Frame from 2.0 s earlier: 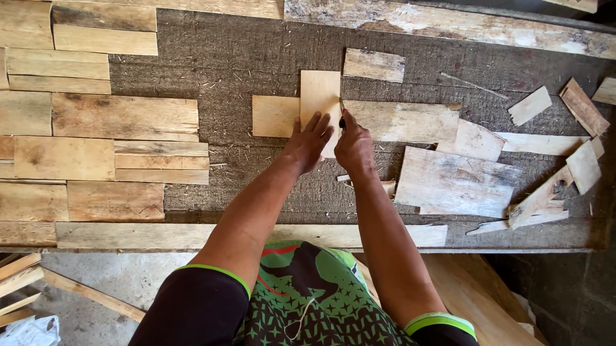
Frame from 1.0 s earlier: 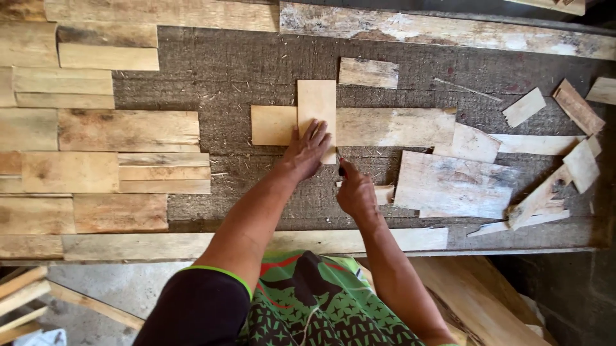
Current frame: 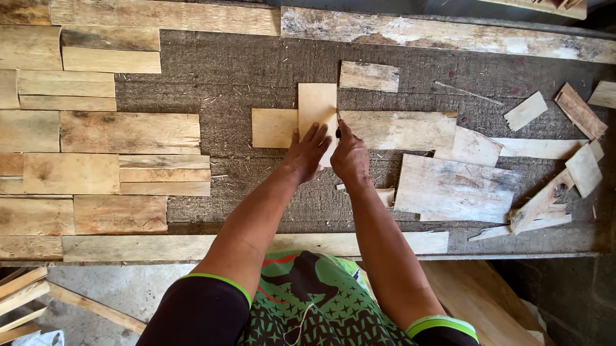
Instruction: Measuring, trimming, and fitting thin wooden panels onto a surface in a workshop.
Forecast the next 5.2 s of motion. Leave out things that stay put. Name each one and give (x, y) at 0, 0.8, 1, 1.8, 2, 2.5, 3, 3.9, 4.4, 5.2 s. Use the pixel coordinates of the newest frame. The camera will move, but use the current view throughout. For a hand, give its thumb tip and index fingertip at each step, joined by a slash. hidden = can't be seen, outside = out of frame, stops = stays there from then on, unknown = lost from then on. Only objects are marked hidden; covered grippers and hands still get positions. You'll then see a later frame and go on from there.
red utility knife: (339, 127) (342, 169) (343, 172) (340, 127) (340, 128) (341, 174) (383, 159) (375, 167) (379, 168) (374, 185)
smooth pale rectangular panel: (318, 121) (320, 118) (319, 121) (320, 121) (319, 121) (315, 121) (315, 117) (383, 120) (380, 121) (374, 125)
short yellowish wood panel: (288, 128) (288, 128) (288, 128) (288, 128) (288, 128) (288, 128) (288, 128) (288, 128) (286, 118) (258, 214)
left hand: (319, 167)/(331, 136) (312, 156)/(332, 137) (316, 162)/(332, 137) (320, 167)/(332, 136) (320, 169)/(331, 136) (309, 159)/(329, 138) (308, 155)/(297, 140) (279, 139)/(281, 139) (281, 127)/(281, 130) (267, 179)/(269, 173)
right hand: (345, 141)/(344, 123) (349, 181)/(343, 165) (350, 183)/(343, 168) (347, 145)/(346, 123) (349, 142)/(345, 124) (347, 181)/(342, 175) (386, 172)/(392, 176) (372, 153)/(375, 152) (374, 167)/(384, 155) (301, 177)/(296, 168)

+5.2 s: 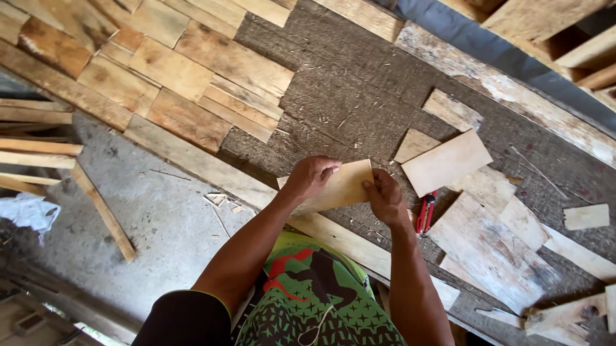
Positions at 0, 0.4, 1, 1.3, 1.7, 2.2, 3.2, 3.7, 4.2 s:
short yellowish wood panel: (337, 186) (335, 168) (281, 111) (281, 58) (276, 48) (273, 43) (274, 45) (285, 56) (326, 107)
left hand: (337, 168)/(340, 164) (298, 158)/(300, 151) (251, 100)/(254, 90) (217, 61)/(220, 45) (227, 62)/(231, 45) (229, 58)/(235, 46) (225, 63)/(230, 52) (223, 62)/(230, 45) (228, 63)/(233, 53)
right hand: (367, 180)/(364, 171) (376, 183)/(379, 179) (336, 134)/(337, 131) (331, 88)/(332, 88) (326, 75)/(329, 75) (321, 73)/(324, 74) (323, 75)/(326, 74) (334, 86)/(335, 86) (368, 139)/(372, 137)

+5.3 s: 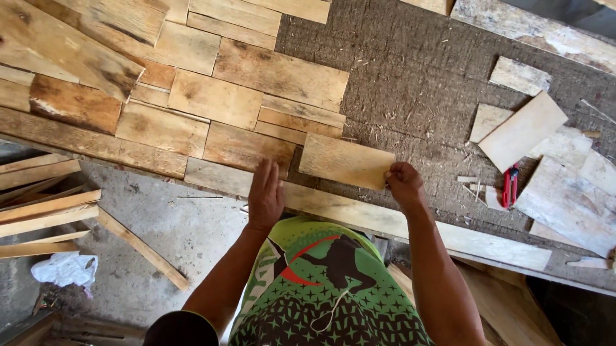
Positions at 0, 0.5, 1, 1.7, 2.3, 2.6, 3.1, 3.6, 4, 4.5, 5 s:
short yellowish wood panel: (346, 161) (332, 171) (328, 178) (330, 175) (330, 175) (330, 174) (328, 175) (327, 176) (327, 174) (332, 174) (332, 171)
left hand: (279, 180)/(274, 160) (294, 202)/(280, 178) (296, 201)/(281, 179) (297, 201)/(290, 179) (297, 200)/(292, 179) (296, 201)/(292, 179) (296, 200)/(290, 178) (295, 199)/(289, 177) (294, 197)/(289, 175) (297, 173)/(284, 150) (300, 151)/(290, 127)
right hand: (386, 172)/(387, 169) (372, 170)/(374, 167) (369, 177)/(371, 175) (369, 176)/(372, 174) (370, 175)/(371, 173) (369, 176)/(371, 174) (368, 177)/(370, 175) (365, 177)/(369, 177) (366, 176)/(370, 177) (368, 172)/(377, 167) (363, 170)/(375, 160)

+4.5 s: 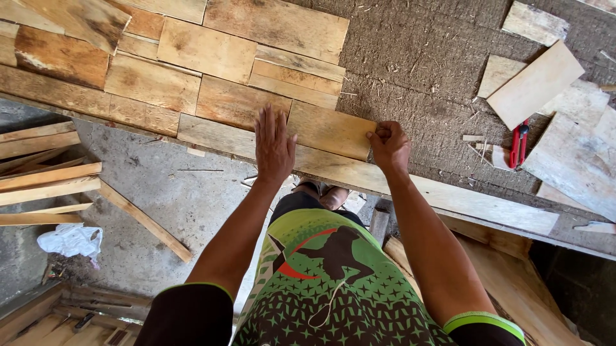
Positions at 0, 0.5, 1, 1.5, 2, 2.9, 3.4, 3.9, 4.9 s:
long wood panel with dark knot: (75, 12) (75, 12) (75, 12) (75, 12) (75, 12) (75, 12) (75, 12) (75, 12) outside
left hand: (295, 135)/(281, 110) (298, 112)/(287, 86) (299, 112)/(288, 88) (300, 111)/(287, 87) (306, 87)/(283, 58) (236, 165)/(223, 150) (239, 172)/(227, 170) (165, 53)/(145, 59) (156, 21)/(127, 47)
right hand: (369, 135)/(379, 130) (364, 133)/(377, 123) (352, 123)/(364, 107) (338, 111)/(350, 78) (333, 103)/(350, 68) (447, 146)/(470, 132) (413, 167)/(423, 147) (349, 174)/(349, 159) (314, 159)/(315, 143)

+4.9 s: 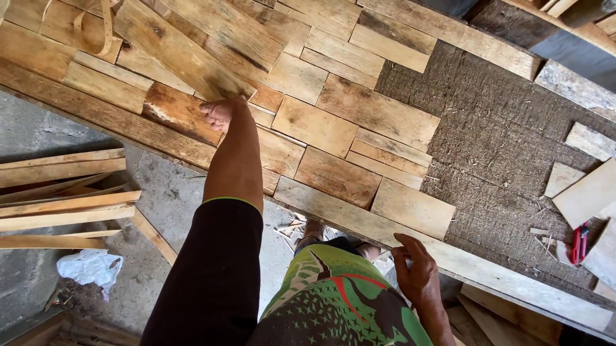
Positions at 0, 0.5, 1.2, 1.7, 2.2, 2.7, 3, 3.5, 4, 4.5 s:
smooth pale rectangular panel: (589, 193) (589, 193) (589, 193) (589, 193) (589, 193) (589, 193) (589, 193) (589, 193) outside outside
long wood panel with dark knot: (183, 53) (196, 67) (350, 182) (485, 274) (572, 278) (610, 286) (605, 265) (607, 242) (612, 233) outside
weathered beige wood strip: (564, 179) (564, 179) (564, 179) (564, 179) (564, 179) (564, 179) (564, 179) (564, 179) outside outside
left hand: (239, 91)/(209, 110) (234, 110)/(236, 112) (378, 217)/(374, 204) (449, 243)/(442, 228) (487, 257)/(484, 247) (466, 233)/(462, 234) (483, 224)/(480, 220) (419, 194)/(411, 200) (402, 193)/(395, 189) (455, 205)/(448, 209)
right hand: (395, 251)/(397, 235) (395, 240)/(397, 226) (400, 225)/(397, 216) (461, 254)/(477, 235) (509, 250)/(501, 250) (514, 274)/(557, 239) (508, 252)/(534, 218) (523, 210)/(535, 190) (567, 221)/(555, 196) (544, 220)/(549, 187)

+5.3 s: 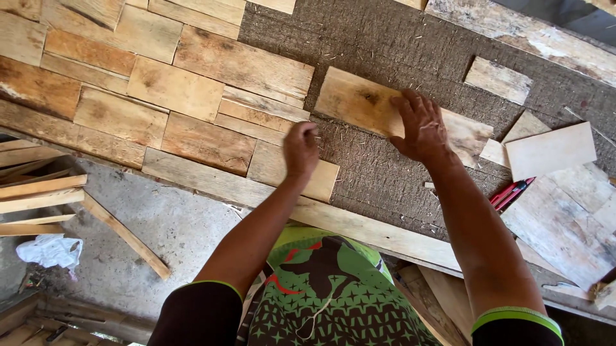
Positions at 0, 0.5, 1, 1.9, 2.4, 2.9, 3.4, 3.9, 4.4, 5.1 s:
long wood panel with dark knot: (399, 116) (391, 113) (389, 113) (386, 111) (384, 111) (384, 111) (385, 112) stops
left hand: (312, 130)/(316, 127) (292, 124)/(299, 103) (294, 122)/(300, 102) (297, 124)/(303, 105) (295, 123)/(303, 105) (294, 122)/(303, 104) (291, 118)/(302, 95) (287, 149)/(288, 137) (248, 235)/(254, 226) (242, 243)/(242, 238)
right hand: (390, 139)/(394, 96) (379, 137)/(382, 93) (378, 136)/(381, 94) (376, 137)/(379, 94) (374, 137)/(378, 93) (372, 137)/(378, 92) (373, 137)/(379, 93) (372, 138)/(380, 90) (379, 167)/(403, 127) (348, 261)/(354, 250)

